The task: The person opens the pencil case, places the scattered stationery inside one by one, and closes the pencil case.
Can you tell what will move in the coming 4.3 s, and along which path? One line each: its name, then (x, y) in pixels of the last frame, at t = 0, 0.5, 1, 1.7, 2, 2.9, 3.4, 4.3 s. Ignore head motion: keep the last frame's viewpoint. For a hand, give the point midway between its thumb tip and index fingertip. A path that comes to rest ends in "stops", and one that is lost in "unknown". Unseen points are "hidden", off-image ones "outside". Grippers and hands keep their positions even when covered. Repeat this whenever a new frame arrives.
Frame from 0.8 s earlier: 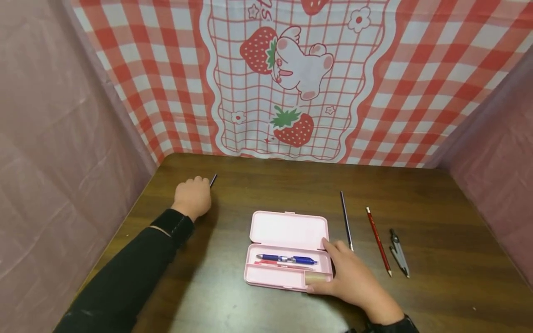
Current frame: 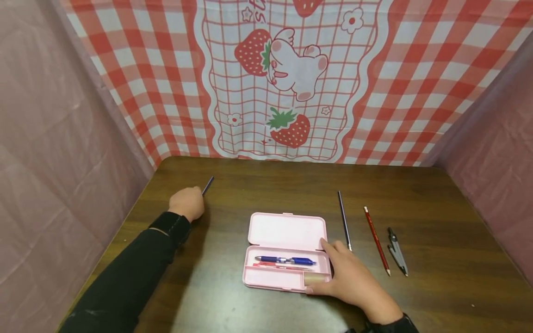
dark blue pencil: (200, 199) (199, 197) (203, 190) (207, 193) (217, 193) (271, 226) (286, 241) (290, 259)
left hand: (204, 199) (203, 195) (205, 194) (210, 195) (219, 196) (267, 229) (280, 240) (286, 256)

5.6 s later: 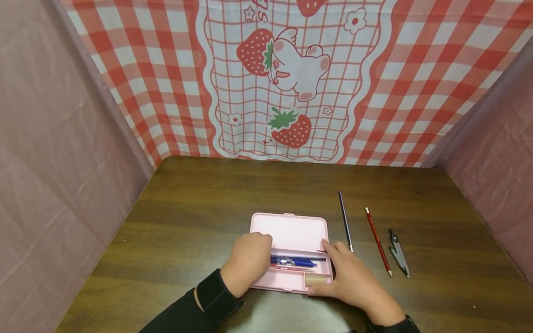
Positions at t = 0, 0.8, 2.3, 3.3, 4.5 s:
gray drawing compass: (399, 253) (399, 253) (399, 253) (402, 252) (383, 234)
left hand: (269, 250) (256, 250) (255, 255) stops
right hand: (318, 262) (318, 261) (353, 242) (404, 242) (383, 228)

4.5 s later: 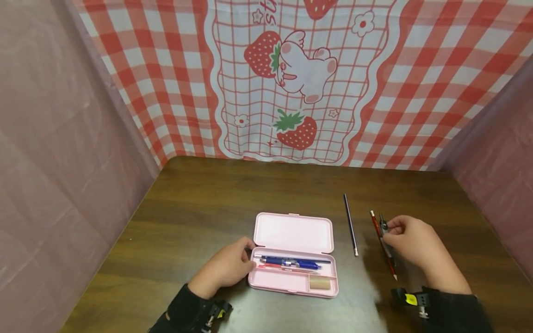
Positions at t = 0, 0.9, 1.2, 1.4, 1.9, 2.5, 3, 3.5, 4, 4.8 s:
gray drawing compass: (389, 238) (327, 243) (302, 256) (289, 263) (276, 278) stops
right hand: (389, 231) (326, 241) (303, 255) (290, 263) (278, 278) (277, 276) (282, 275) (295, 263) (348, 234) (387, 235)

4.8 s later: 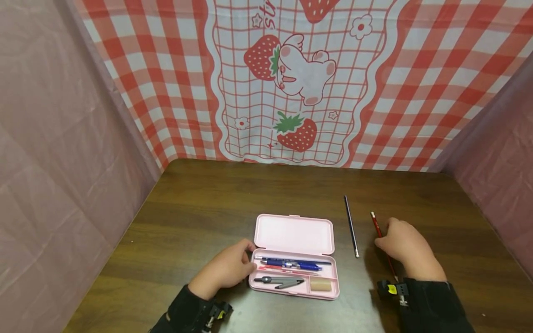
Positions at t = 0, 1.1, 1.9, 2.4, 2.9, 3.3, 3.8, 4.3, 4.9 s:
red pencil: (385, 246) (374, 232) (318, 245) (299, 266) (295, 267) stops
right hand: (387, 236) (374, 231) (322, 246) (302, 262) (298, 270) (298, 268) (296, 266) (298, 263) (338, 217)

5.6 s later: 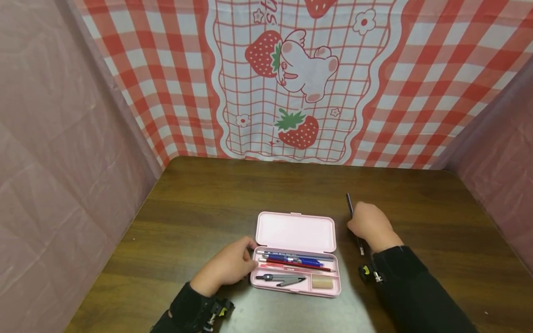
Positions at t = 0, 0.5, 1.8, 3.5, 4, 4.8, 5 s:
dark blue pencil: (356, 224) (355, 222) (335, 226) (296, 263) stops
right hand: (359, 223) (359, 224) (340, 230) (304, 266) (301, 263) (322, 248) (333, 254)

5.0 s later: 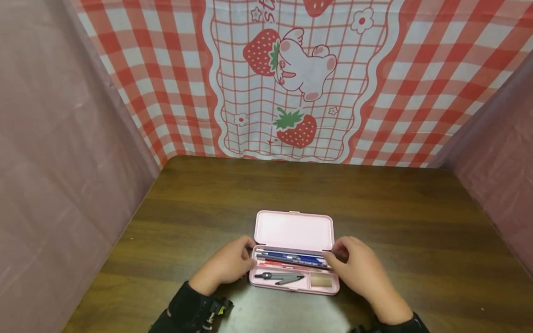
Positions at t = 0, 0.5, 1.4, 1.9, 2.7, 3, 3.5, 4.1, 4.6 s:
pink pencil case: (294, 252) (294, 252) (294, 252) (295, 249) (298, 263) stops
left hand: (260, 255) (260, 255) (263, 216) (268, 206) (288, 253) (293, 270) (295, 279) stops
right hand: (331, 252) (330, 270) stops

